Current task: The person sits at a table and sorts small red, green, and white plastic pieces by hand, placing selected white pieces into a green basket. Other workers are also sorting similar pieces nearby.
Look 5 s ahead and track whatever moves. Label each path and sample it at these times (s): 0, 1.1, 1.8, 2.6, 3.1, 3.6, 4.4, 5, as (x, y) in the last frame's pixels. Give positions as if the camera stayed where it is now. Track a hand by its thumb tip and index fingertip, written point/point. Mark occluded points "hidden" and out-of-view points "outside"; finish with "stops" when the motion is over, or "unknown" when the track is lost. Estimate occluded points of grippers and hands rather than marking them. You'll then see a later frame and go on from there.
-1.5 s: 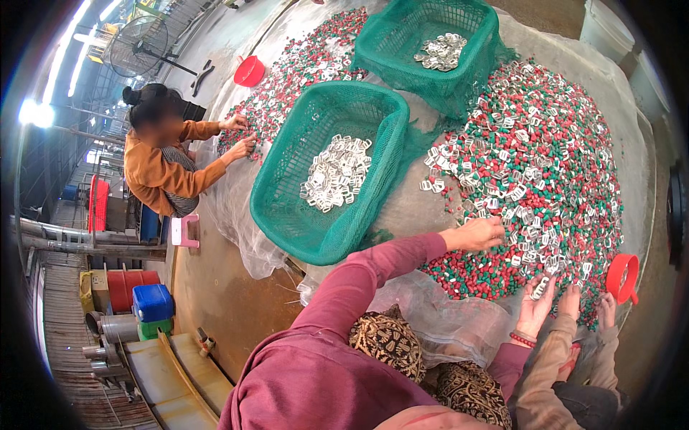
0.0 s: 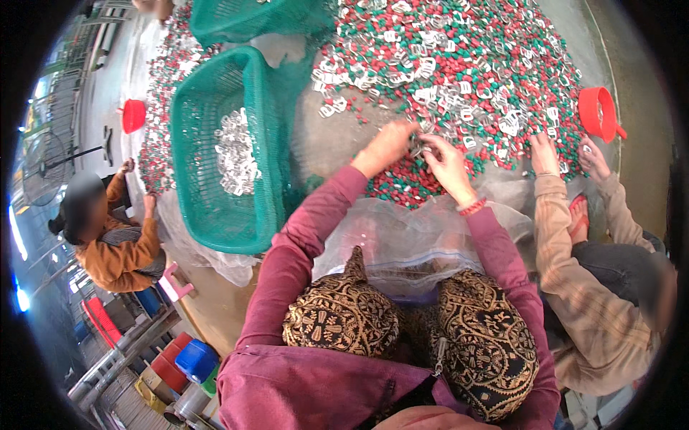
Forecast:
handful of silver buckles: (420, 147) (464, 163) (427, 161) (442, 155) (435, 170) (437, 172) (480, 172) (389, 148)
left hand: (407, 141)/(415, 128) (407, 146)/(408, 143) (421, 151)/(423, 145) (401, 169)/(403, 167) (422, 162)/(421, 151) (426, 164)/(430, 154) (424, 162)/(420, 156) (392, 144)/(404, 133)
right hand: (425, 158)/(422, 137) (464, 162)/(460, 147) (440, 157)/(432, 151) (435, 158)/(433, 153) (439, 154)/(427, 160) (436, 161)/(430, 160) (473, 150)/(478, 156) (469, 153)/(468, 155)

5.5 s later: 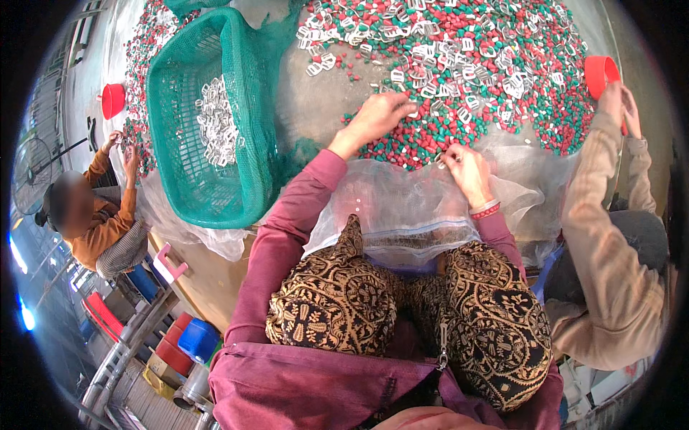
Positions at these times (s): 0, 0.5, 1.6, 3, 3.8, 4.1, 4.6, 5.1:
handful of silver buckles: hidden hidden hidden (322, 76) (383, 83) (397, 86) hidden hidden
white mesh sheet: (407, 206) (419, 213) (422, 213) (414, 192) stops
left hand: (415, 112)/(408, 107) (427, 170)/(430, 166) (416, 191)/(414, 180) (341, 15)/(347, 49) (430, 77)/(434, 80) (406, 81)/(417, 68) (429, 96)/(415, 87) (430, 95)/(423, 99)
right hand: (447, 157)/(453, 157) (455, 151)/(454, 157) (449, 175)/(447, 164) (490, 115)/(489, 103) (494, 109)/(485, 107) (473, 94)/(467, 81) (449, 107)/(447, 101) (458, 96)/(456, 99)

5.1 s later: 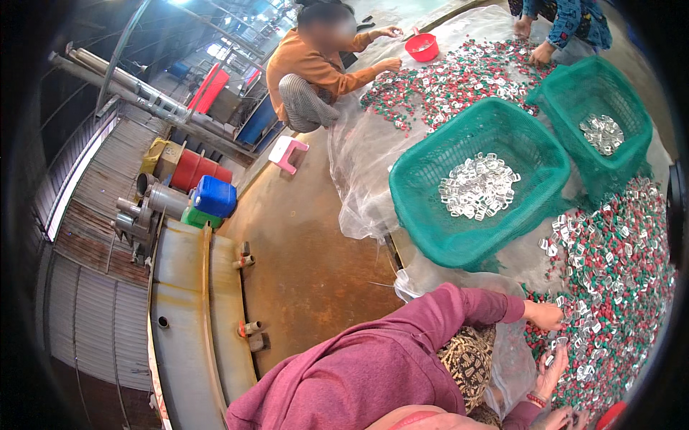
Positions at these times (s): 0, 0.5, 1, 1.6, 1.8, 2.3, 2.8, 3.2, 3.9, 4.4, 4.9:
handful of silver buckles: hidden hidden hidden hidden hidden (556, 314) (556, 290) (557, 288) (558, 286) (571, 304) (555, 303)
left hand: (555, 328)/(550, 325) (564, 347)/(566, 341) (573, 331)/(579, 327) (552, 338)/(555, 336) (541, 344)/(537, 344) (559, 322)/(559, 321) (561, 301)/(558, 301) (555, 311)/(552, 305) (548, 305)/(550, 294) (568, 316)/(574, 312) (569, 301)/(567, 307)
right hand: (564, 345)/(561, 345) (569, 354)/(567, 344) (575, 348)/(574, 342) (569, 344)/(569, 341) (565, 343)/(566, 339) (567, 340)/(561, 336) (529, 338)/(537, 333) (560, 357)/(559, 357) (551, 344)/(551, 344) (575, 352)/(575, 345) (546, 341)/(549, 342)

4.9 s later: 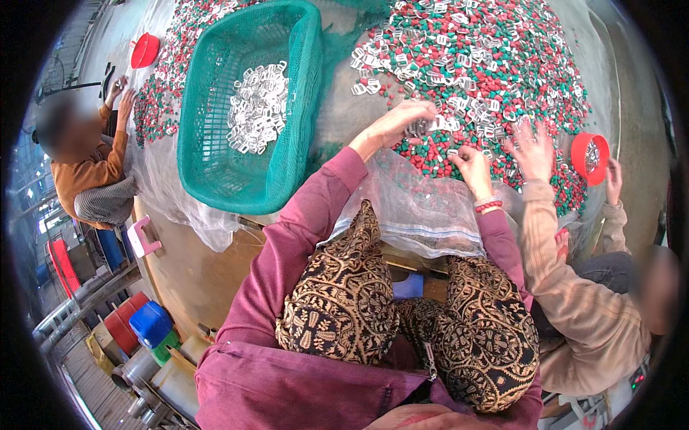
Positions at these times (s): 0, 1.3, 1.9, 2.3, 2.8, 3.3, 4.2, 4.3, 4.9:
handful of silver buckles: (418, 127) (435, 125) (290, 94) hidden hidden hidden hidden hidden hidden
handful of silver buckles: hidden hidden hidden hidden (460, 131) (461, 148) (459, 152) (459, 152) (463, 142)
left hand: (430, 112)/(436, 118) (443, 117)/(444, 121) (281, 69)/(297, 71) (385, 70)/(377, 37) (437, 136)/(444, 116) (414, 111)/(420, 99) (415, 138)/(411, 124) (415, 132)/(409, 122) (418, 99)/(417, 98)
right hand: (452, 157)/(456, 155) (474, 113)/(476, 102) (495, 103)/(503, 83) (460, 139)/(460, 111) (458, 135)/(459, 121) (464, 142)/(457, 133) (437, 162)/(442, 154) (447, 152)/(448, 151) (464, 137)/(457, 136)

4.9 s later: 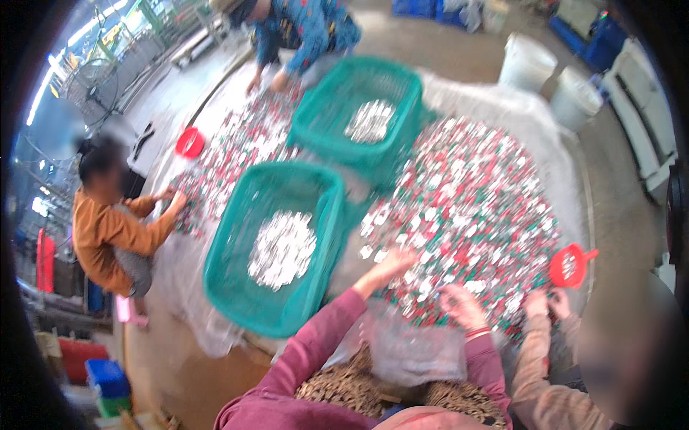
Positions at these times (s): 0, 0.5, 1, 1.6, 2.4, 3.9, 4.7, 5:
handful of silver buckles: (448, 293) (451, 286) (451, 309) (453, 309) (455, 308) (472, 297) (460, 307) (461, 302)
left hand: (413, 261)/(412, 260) (410, 279)/(410, 279) (396, 277)/(394, 264) (404, 262)/(410, 270) (408, 272)/(415, 274) (420, 292)/(419, 296) (441, 305)/(442, 294) (438, 290)/(438, 292)
right hand: (447, 290)/(442, 290) (442, 292)/(443, 290) (454, 294)/(443, 295) (438, 296)/(439, 291) (455, 292)/(446, 294) (461, 292)/(460, 290) (457, 297)/(454, 298) (448, 300)/(452, 301)

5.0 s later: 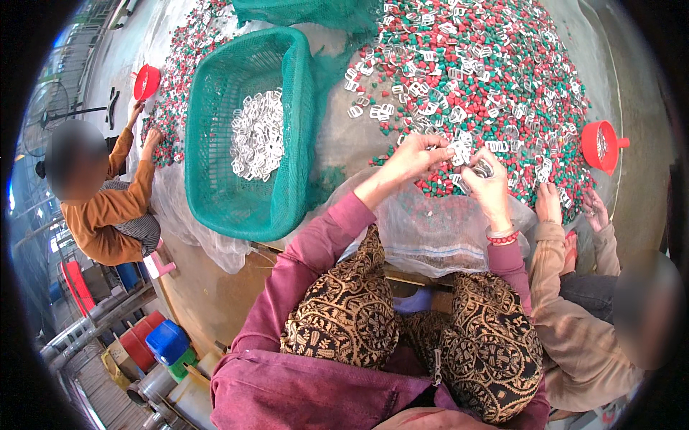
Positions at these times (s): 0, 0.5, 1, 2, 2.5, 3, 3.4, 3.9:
handful of silver buckles: (481, 169) (472, 172) (470, 174) (459, 167) (460, 171) (459, 166) (459, 171) (460, 181)
left hand: (451, 152)/(451, 155) (436, 137)/(439, 135) (447, 155)/(449, 142) (440, 145)/(432, 144) (436, 146)/(434, 142) (444, 159)/(448, 145) (444, 170)/(450, 157) (437, 164)/(450, 157)
right hand: (465, 166)/(470, 167) (471, 158)/(464, 157) (466, 160)/(460, 155) (460, 156)/(449, 157) (467, 153)/(450, 148) (453, 164)/(447, 147) (461, 161)/(453, 158) (455, 167)/(449, 168)

